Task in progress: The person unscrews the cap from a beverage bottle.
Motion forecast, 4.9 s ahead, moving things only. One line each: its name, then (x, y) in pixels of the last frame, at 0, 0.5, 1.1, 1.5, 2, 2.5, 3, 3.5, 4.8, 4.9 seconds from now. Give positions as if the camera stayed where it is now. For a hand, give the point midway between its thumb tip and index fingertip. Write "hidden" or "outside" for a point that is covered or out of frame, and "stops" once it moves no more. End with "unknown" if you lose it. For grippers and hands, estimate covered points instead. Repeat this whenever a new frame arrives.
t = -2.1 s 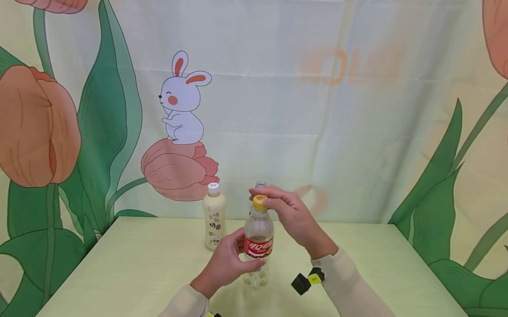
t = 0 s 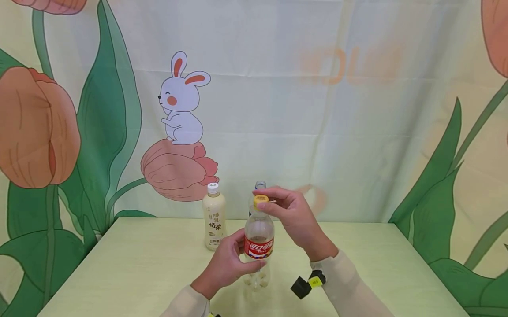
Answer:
clear cola bottle with red label: (259, 246) (259, 246) (259, 247) (259, 247) (262, 247) (272, 245) (282, 232) (295, 222) (302, 216) (302, 216)
yellow bottle cap: (261, 201) (262, 201) (261, 202) (263, 201) (265, 201) (284, 197) (294, 228) (296, 257) (301, 270) (301, 270)
left hand: (258, 237) (258, 237) (258, 237) (259, 237) (262, 238) (270, 233) (278, 221) (287, 215) (292, 209) (292, 209)
right hand: (250, 195) (252, 197) (250, 194) (252, 197) (255, 196) (272, 194) (282, 220) (283, 247) (290, 260) (290, 260)

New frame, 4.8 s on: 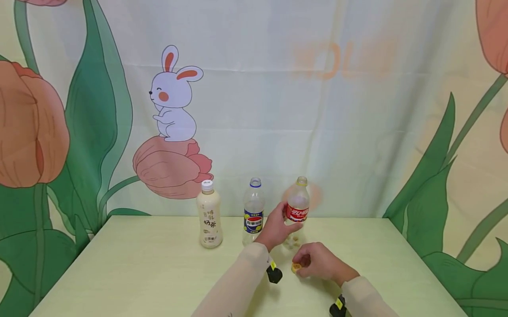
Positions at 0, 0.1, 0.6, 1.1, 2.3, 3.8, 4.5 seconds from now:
left hand: (287, 206) (287, 206) (285, 209) (276, 218) (236, 233) (210, 207) (212, 208)
right hand: (286, 256) (286, 256) (284, 250) (283, 236) (256, 239) (208, 183) (203, 178)

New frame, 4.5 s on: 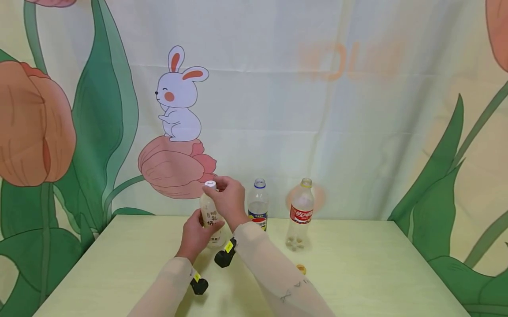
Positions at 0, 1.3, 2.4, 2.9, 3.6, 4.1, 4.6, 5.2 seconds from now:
cream milk tea bottle: (212, 217) (213, 218) (215, 221) (234, 233) (256, 245) (260, 245) (263, 249) (263, 253)
white bottle cap: (210, 184) (212, 184) (211, 184) (235, 193) (258, 205) (264, 203) (268, 205) (268, 209)
left hand: (216, 209) (216, 209) (219, 212) (237, 223) (258, 236) (261, 237) (264, 237) (264, 243)
right hand: (207, 179) (208, 180) (206, 182) (227, 192) (247, 203) (252, 202) (254, 203) (256, 206)

